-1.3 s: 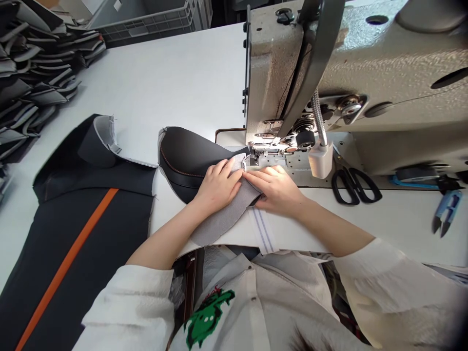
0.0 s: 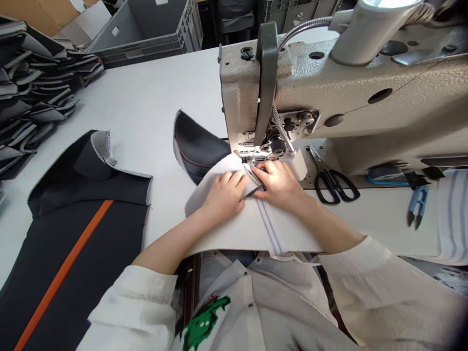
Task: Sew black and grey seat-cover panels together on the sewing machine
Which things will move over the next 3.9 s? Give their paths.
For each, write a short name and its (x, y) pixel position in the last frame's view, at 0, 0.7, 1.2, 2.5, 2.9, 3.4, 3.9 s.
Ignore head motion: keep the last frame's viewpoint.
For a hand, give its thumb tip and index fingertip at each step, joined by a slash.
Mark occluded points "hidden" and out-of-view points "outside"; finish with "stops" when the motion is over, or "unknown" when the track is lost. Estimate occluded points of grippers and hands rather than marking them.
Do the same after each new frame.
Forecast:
black and grey seat-cover panel: (210, 168) (207, 154) (208, 140) (208, 135) (193, 171) (194, 172) (186, 168)
black-handled scissors: (329, 178) (329, 178) (329, 178) (329, 178) (329, 178) (321, 182) (276, 203)
white fabric strip with blue stripes: (269, 219) (270, 223) (269, 224) (268, 223) (261, 226) (264, 221) (253, 222)
left hand: (241, 197)/(245, 179) (232, 183)/(245, 175) (226, 168)/(241, 170) (232, 165)/(238, 159) (214, 203)/(222, 197) (239, 194)/(233, 190) (232, 188)/(232, 188)
right hand: (251, 191)/(251, 170) (249, 183)/(244, 169) (248, 178)/(244, 170) (244, 184)/(242, 173) (240, 191)/(235, 190) (325, 193)/(317, 183) (280, 213)/(268, 193)

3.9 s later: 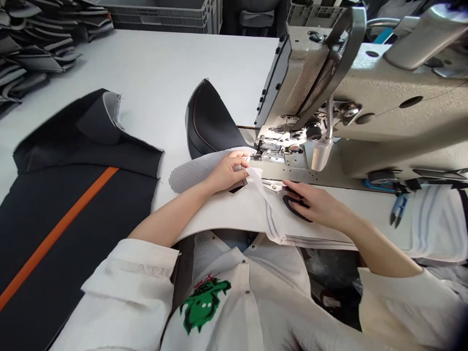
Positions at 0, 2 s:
black and grey seat-cover panel: (208, 146) (189, 128)
left hand: (251, 173)/(251, 173) (154, 142)/(160, 144)
right hand: (292, 201)/(281, 184) (252, 198)/(240, 197)

